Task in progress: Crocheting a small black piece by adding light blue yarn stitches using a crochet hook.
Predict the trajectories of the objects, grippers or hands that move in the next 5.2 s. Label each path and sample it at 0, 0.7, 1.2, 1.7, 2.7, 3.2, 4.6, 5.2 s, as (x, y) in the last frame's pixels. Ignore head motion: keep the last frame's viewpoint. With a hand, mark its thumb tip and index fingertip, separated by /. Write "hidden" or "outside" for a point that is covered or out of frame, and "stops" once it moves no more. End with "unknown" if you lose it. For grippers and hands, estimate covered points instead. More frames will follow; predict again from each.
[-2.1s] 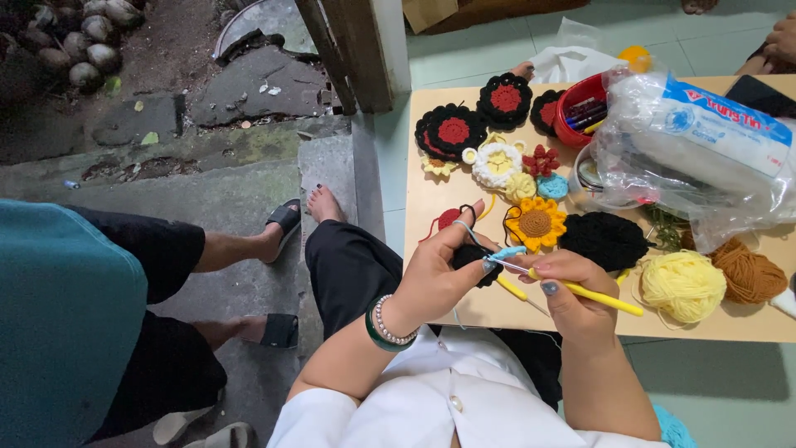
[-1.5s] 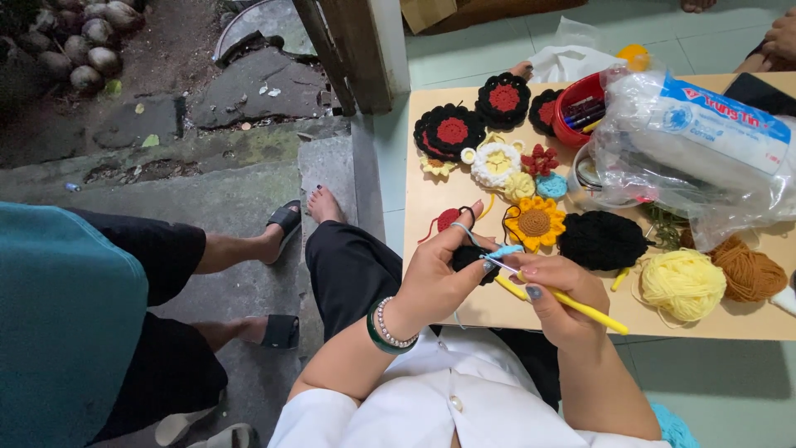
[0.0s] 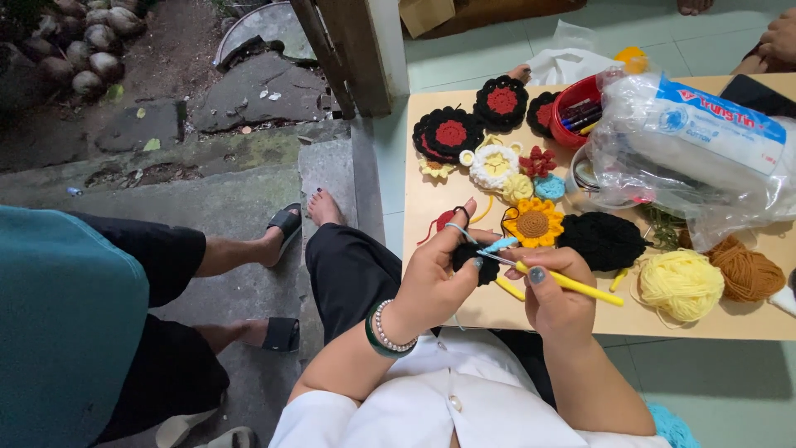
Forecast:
yellow-handled crochet hook: (553, 277) (555, 275) (563, 271) (564, 271) (566, 290) (560, 290) (564, 308) (564, 291)
black crochet piece with light blue stitches: (479, 260) (482, 268) (483, 271) (482, 276) (483, 266) (481, 263) (485, 266) (490, 274)
left hand: (475, 261)/(473, 200) (477, 266)/(474, 201) (483, 271)/(479, 205) (479, 277)/(482, 208) (489, 271)/(479, 217) (486, 266)/(463, 209) (493, 271)/(473, 222) (495, 276)/(473, 204)
right hand: (533, 270)/(524, 264) (537, 280)/(530, 269) (548, 279)/(538, 272) (550, 278)/(540, 268) (547, 283)/(538, 279) (547, 274)/(535, 275) (549, 296)/(543, 291) (558, 286)/(545, 280)

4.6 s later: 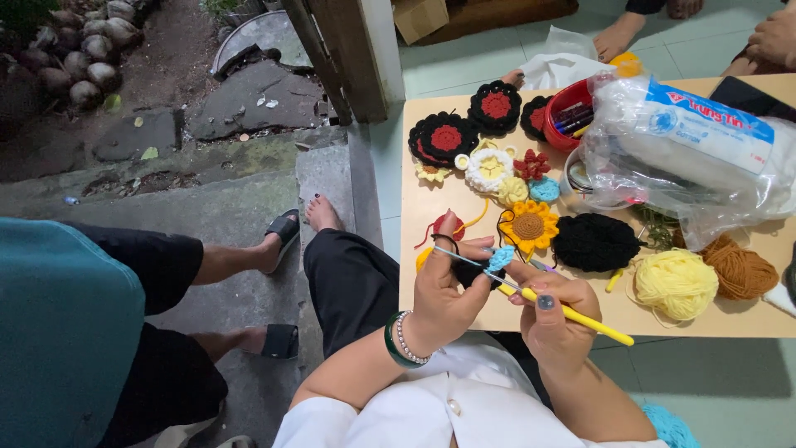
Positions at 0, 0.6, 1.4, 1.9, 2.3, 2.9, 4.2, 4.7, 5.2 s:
yellow-handled crochet hook: (557, 307) (558, 291) (557, 286) (556, 297) (553, 298) (547, 304) (562, 293) (561, 300) (560, 301)
black crochet piece with light blue stitches: (479, 268) (484, 276) (480, 280) (478, 282) (475, 284) (473, 268) (479, 286) (475, 293) (471, 298)
left hand: (487, 273)/(466, 224) (489, 277)/(467, 207) (485, 271)/(480, 214) (480, 274)/(480, 217) (476, 284)/(481, 222) (485, 270)/(468, 217) (486, 301)/(489, 226) (476, 301)/(492, 232) (471, 302)/(493, 244)

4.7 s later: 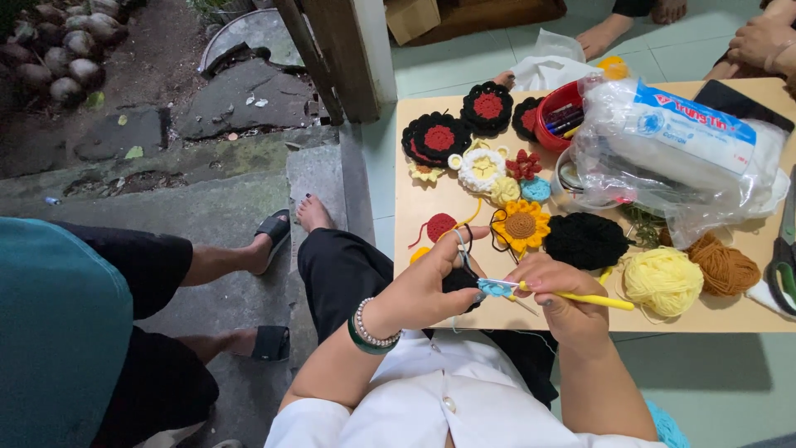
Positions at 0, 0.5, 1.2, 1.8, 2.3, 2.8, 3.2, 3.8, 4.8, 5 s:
yellow-handled crochet hook: (556, 294) (556, 295) (555, 287) (550, 295) (558, 303) (559, 303) (560, 301) (557, 279) (513, 290) (515, 279)
black crochet piece with light blue stitches: (471, 289) (468, 293) (472, 288) (470, 290) (473, 294) (472, 294) (472, 298) (474, 274) (465, 270) (466, 265)
left hand: (473, 296)/(488, 228) (468, 297)/(489, 240) (472, 291)/(485, 231) (465, 290)/(478, 228) (467, 292)/(486, 233) (469, 302)/(491, 237) (469, 301)/(492, 237) (484, 282)/(465, 216) (432, 237)/(421, 207) (406, 237)/(413, 205)
right hand: (541, 297)/(528, 290) (539, 297)/(526, 291) (543, 285)/(532, 280) (533, 292)/(523, 286) (539, 303)/(523, 300) (540, 308)/(525, 303) (536, 304)/(528, 297) (548, 271)/(532, 272) (498, 288)/(495, 285) (502, 278)/(501, 274)

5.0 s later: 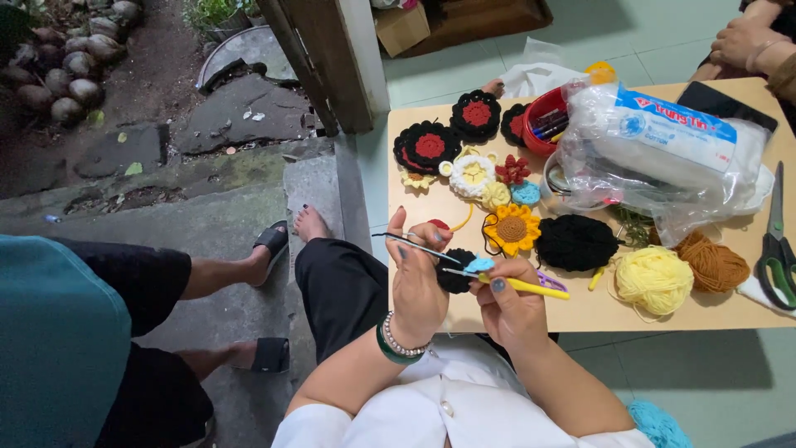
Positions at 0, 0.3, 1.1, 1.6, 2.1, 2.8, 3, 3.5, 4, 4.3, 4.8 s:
yellow-handled crochet hook: (507, 283) (531, 269) (551, 261) (554, 264) (538, 265) (523, 264) (525, 264) (530, 261) (528, 259) stops
black crochet piece with light blue stitches: (459, 270) (479, 264) (498, 267) (500, 267) (486, 272) (474, 270) (475, 276) (483, 279) (480, 269) (477, 264) (474, 259)
left hand: (398, 243)/(404, 212) (425, 228)/(425, 226) (473, 279)/(463, 259) (448, 258)/(470, 253) (454, 267)/(460, 255) (447, 253)/(456, 252) (457, 240)/(459, 246) (441, 276)/(469, 262) (439, 255)/(457, 256) (428, 274)/(455, 277) (470, 269)/(461, 240)
right hand: (495, 281)/(493, 278) (517, 266)/(516, 261) (539, 262)/(532, 255) (538, 264)/(533, 257) (523, 266)/(517, 257) (504, 265)/(499, 257) (509, 266)/(502, 258) (518, 264)/(510, 258) (512, 260)/(509, 252) (504, 254)/(502, 247) (508, 249)/(506, 244)

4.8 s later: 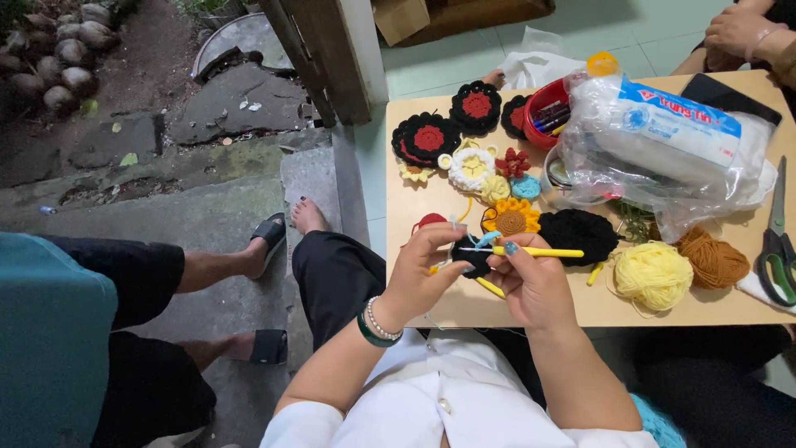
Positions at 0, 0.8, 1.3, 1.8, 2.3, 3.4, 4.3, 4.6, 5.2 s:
yellow-handled crochet hook: (522, 251) (531, 248) (529, 242) (535, 263) (537, 259) (527, 277) (564, 283) (545, 281) (548, 258)
black crochet piece with light blue stitches: (473, 255) (467, 237) (466, 243) (472, 246) (476, 248) (477, 254) (527, 225) (511, 225) (491, 234)
left hand: (468, 265)/(459, 236) (486, 263)/(460, 194) (482, 259)/(451, 186) (492, 260)/(441, 194) (485, 259)/(439, 189) (464, 245)/(417, 192) (475, 272)/(485, 256) (499, 264)/(499, 269) (500, 256)/(480, 210)
right hand: (507, 245)/(504, 240) (506, 237)/(504, 229) (513, 233)/(508, 226) (519, 252)/(514, 245) (533, 251)/(526, 243) (519, 266)/(515, 260) (529, 255)/(532, 250) (514, 253)/(510, 250) (531, 243)/(531, 239)

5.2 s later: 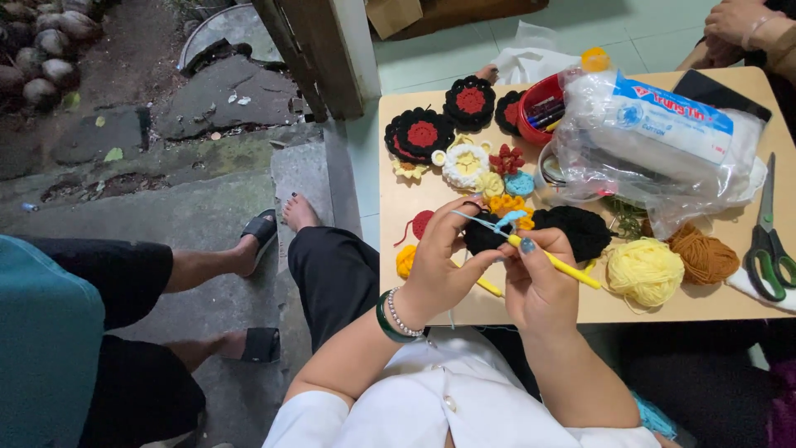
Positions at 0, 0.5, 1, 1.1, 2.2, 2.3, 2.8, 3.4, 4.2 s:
yellow-handled crochet hook: (545, 256) (530, 257) (543, 271) (545, 273) (556, 284) (558, 288) (551, 292) (549, 300) (555, 281)
black crochet piece with light blue stitches: (488, 233) (478, 234) (472, 251) (471, 253) (464, 262) (463, 263) (459, 267) (458, 275) (464, 271)
left hand: (497, 256)/(477, 209) (483, 253)/(464, 214) (473, 267)/(467, 222) (474, 268)/(470, 224) (464, 275)/(476, 236) (468, 277)/(477, 238) (470, 269)/(474, 254) (466, 278)/(475, 264) (470, 276)/(483, 252)
right hand: (528, 241)/(528, 237) (523, 249)/(521, 238) (521, 272)/(519, 259) (526, 273)/(523, 262) (537, 279)/(533, 277) (536, 282)/(530, 279) (528, 288)/(521, 284) (528, 293)/(515, 294) (534, 279)/(523, 274)

